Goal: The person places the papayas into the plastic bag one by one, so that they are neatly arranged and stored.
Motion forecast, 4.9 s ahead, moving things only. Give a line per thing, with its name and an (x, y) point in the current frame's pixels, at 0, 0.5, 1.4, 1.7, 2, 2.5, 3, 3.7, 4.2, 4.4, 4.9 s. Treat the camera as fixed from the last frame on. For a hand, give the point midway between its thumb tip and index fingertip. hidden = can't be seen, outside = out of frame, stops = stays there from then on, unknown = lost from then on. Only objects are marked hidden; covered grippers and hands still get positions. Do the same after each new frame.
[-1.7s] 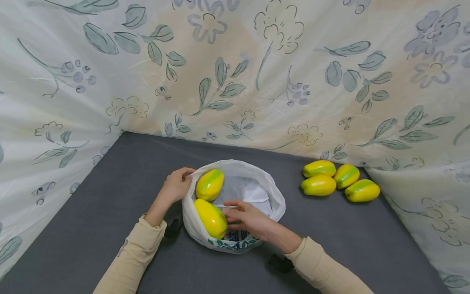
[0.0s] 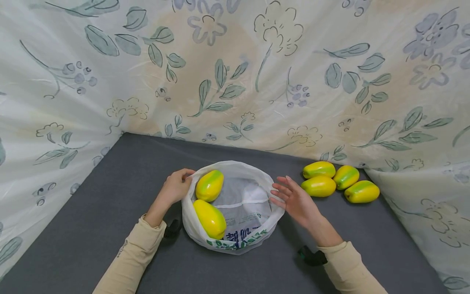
right hand: (284, 179) (297, 178) (319, 182) (327, 183) (336, 185) (344, 187) (350, 189) (349, 187) (348, 186) (345, 185) (340, 180)

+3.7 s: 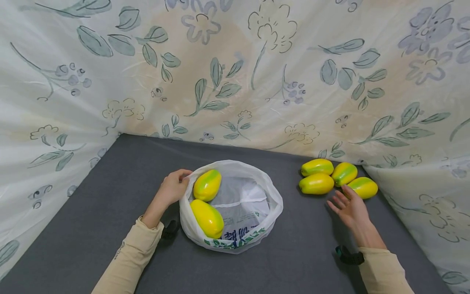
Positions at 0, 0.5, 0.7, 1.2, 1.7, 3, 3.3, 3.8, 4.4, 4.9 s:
yellow-green papaya: (316, 184) (316, 184) (316, 184) (316, 184) (317, 184) (317, 185) (318, 185) (317, 183) (310, 181) (304, 180)
right hand: (347, 184) (346, 183) (343, 182) (337, 177) (337, 177) (334, 179) (334, 179) (329, 174) (322, 172) (316, 171)

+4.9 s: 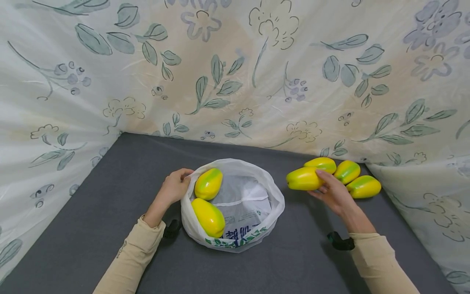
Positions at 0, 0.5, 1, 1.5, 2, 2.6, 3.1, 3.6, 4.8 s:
yellow-green papaya: (305, 179) (296, 179) (287, 180) (278, 183) (268, 190) (259, 198) (253, 204) (247, 213) (243, 220)
right hand: (318, 169) (309, 170) (297, 170) (290, 173) (280, 179) (270, 186) (262, 190) (254, 197) (249, 205)

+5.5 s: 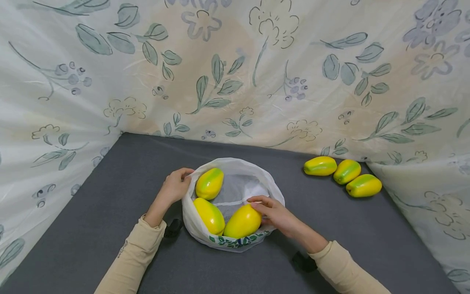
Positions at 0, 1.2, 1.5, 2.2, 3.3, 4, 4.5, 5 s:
right hand: (251, 205) (255, 203) (262, 197) (297, 177) (344, 179) (364, 181) (374, 183) (384, 186)

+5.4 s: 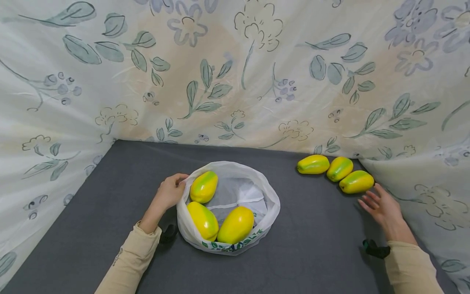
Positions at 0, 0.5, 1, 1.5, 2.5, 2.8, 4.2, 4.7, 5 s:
yellow-green papaya: (357, 182) (357, 182) (357, 182) (356, 182) (357, 183) (358, 183) (352, 172) (336, 169) (325, 169)
right hand: (379, 185) (382, 185) (379, 182) (378, 179) (371, 179) (371, 180) (362, 166) (347, 162) (334, 160)

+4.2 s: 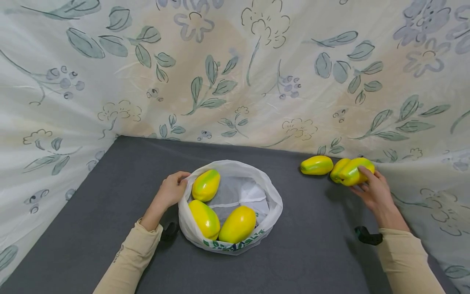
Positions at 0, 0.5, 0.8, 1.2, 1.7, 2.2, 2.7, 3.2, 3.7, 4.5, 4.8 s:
yellow-green papaya: (356, 171) (341, 169) (330, 168) (318, 167) (298, 168) (279, 169) (263, 173) (253, 178) (241, 184) (232, 192) (229, 196)
right hand: (366, 166) (351, 162) (339, 160) (329, 159) (308, 159) (287, 160) (271, 164) (260, 169) (248, 174) (236, 181) (233, 186)

